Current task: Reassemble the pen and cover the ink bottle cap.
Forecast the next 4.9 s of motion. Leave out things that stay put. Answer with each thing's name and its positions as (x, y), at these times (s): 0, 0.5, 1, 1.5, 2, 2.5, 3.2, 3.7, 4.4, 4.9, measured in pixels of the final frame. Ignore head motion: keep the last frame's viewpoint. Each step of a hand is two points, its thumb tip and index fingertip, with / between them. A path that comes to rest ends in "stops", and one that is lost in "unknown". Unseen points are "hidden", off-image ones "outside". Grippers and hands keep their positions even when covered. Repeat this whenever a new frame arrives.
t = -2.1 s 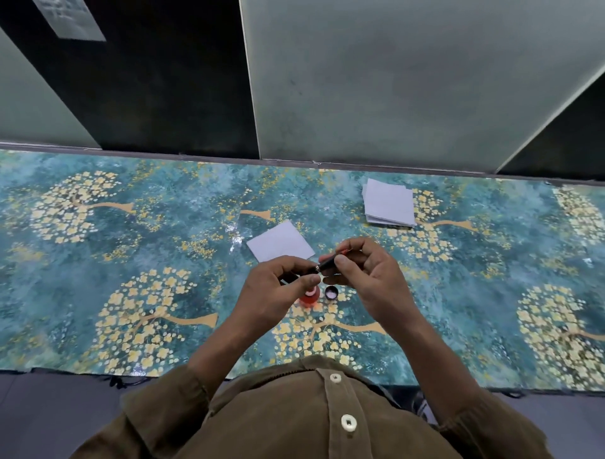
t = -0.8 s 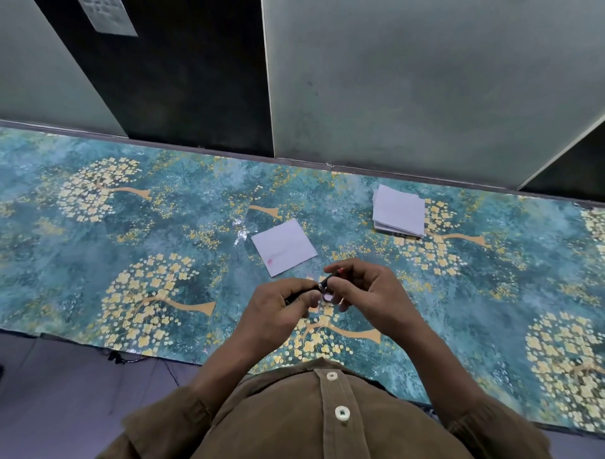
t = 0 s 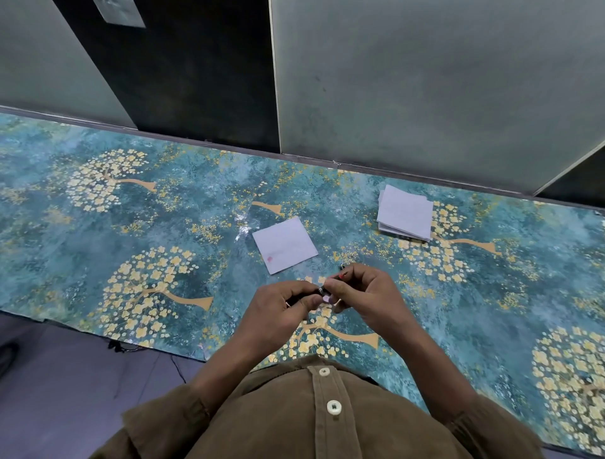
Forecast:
black fountain pen: (317, 292) (318, 290) (319, 297) (296, 286) (307, 281) (315, 284) (319, 304) (323, 310) (359, 282) (365, 282)
black pen cap: (341, 268) (341, 268) (341, 268) (341, 268) (348, 274) (363, 247) (336, 268) (335, 272) (365, 258) (369, 258)
left hand: (316, 298)/(324, 295) (318, 296)/(327, 294) (320, 302)/(326, 306) (297, 291)/(307, 293) (309, 286)/(317, 289) (315, 290)/(321, 291) (318, 292)/(331, 304) (326, 298)/(332, 309) (315, 274)/(316, 276) (276, 248)/(265, 247)
right hand: (328, 283)/(330, 286) (329, 285)/(326, 284) (332, 293)/(326, 291) (352, 270)/(352, 270) (346, 279)/(350, 271) (358, 248)/(353, 241) (330, 281)/(323, 267) (328, 281)/(325, 278) (356, 264)/(367, 271) (357, 259)/(373, 251)

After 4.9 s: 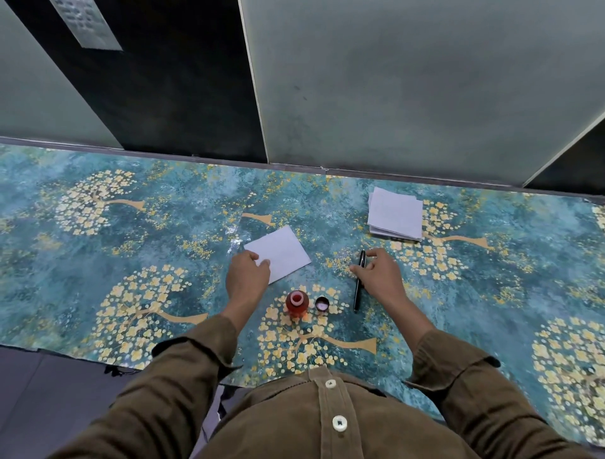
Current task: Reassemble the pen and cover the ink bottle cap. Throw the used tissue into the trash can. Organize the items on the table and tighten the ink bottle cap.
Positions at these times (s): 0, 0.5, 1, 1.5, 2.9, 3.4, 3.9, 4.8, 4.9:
ink-stained white tissue: (278, 254) (285, 251) (314, 266) (343, 296) outside (462, 452) (462, 452) hidden hidden
left hand: (268, 259)/(256, 259) (276, 255)/(253, 246) (302, 274)/(286, 252) (319, 291)/(323, 285) outside (436, 456)/outside outside (274, 329)/(274, 325) (281, 325)/(274, 309)
right hand: (350, 265)/(366, 255) (347, 264)/(351, 260) (328, 257)/(327, 256) (361, 305)/(362, 292) outside outside outside (324, 315)/(324, 286) (323, 314)/(319, 284)

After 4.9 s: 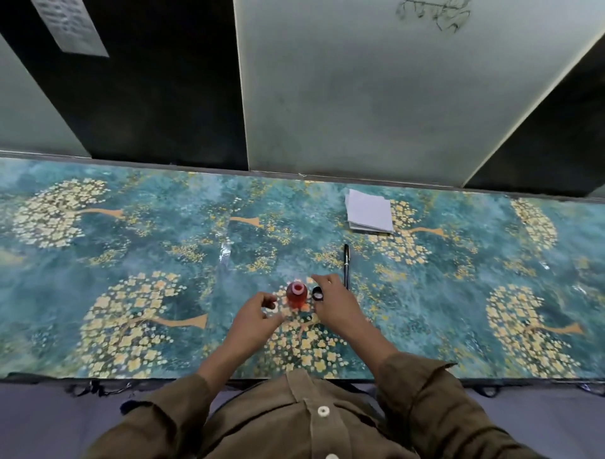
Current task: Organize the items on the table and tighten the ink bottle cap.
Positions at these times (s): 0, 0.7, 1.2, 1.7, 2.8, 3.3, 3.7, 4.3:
black ink bottle cap: (318, 293) (311, 286) (300, 285) stops
left hand: (285, 313)/(277, 300) (305, 298)/(300, 283) stops
right hand: (320, 301)/(313, 275) (302, 295)/(300, 280) (291, 290)/(298, 283) (298, 291)/(292, 275) (295, 288)/(295, 276) (295, 289)/(295, 276) (295, 291)/(291, 273) (294, 289)/(296, 278)

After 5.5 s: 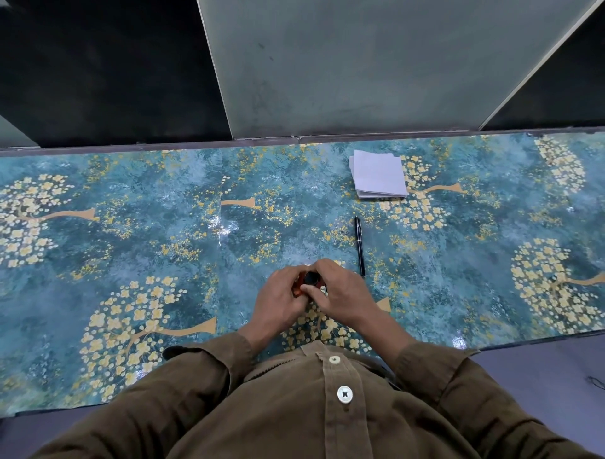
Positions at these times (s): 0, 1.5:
black fountain pen: (360, 252) (303, 231)
black pen cap: (357, 228) (299, 210)
red ink bottle: (304, 283) (281, 221)
black ink bottle cap: (312, 277) (283, 215)
left hand: (306, 292)/(311, 270) (295, 224)/(281, 208)
right hand: (304, 286)/(312, 273) (302, 228)/(304, 221)

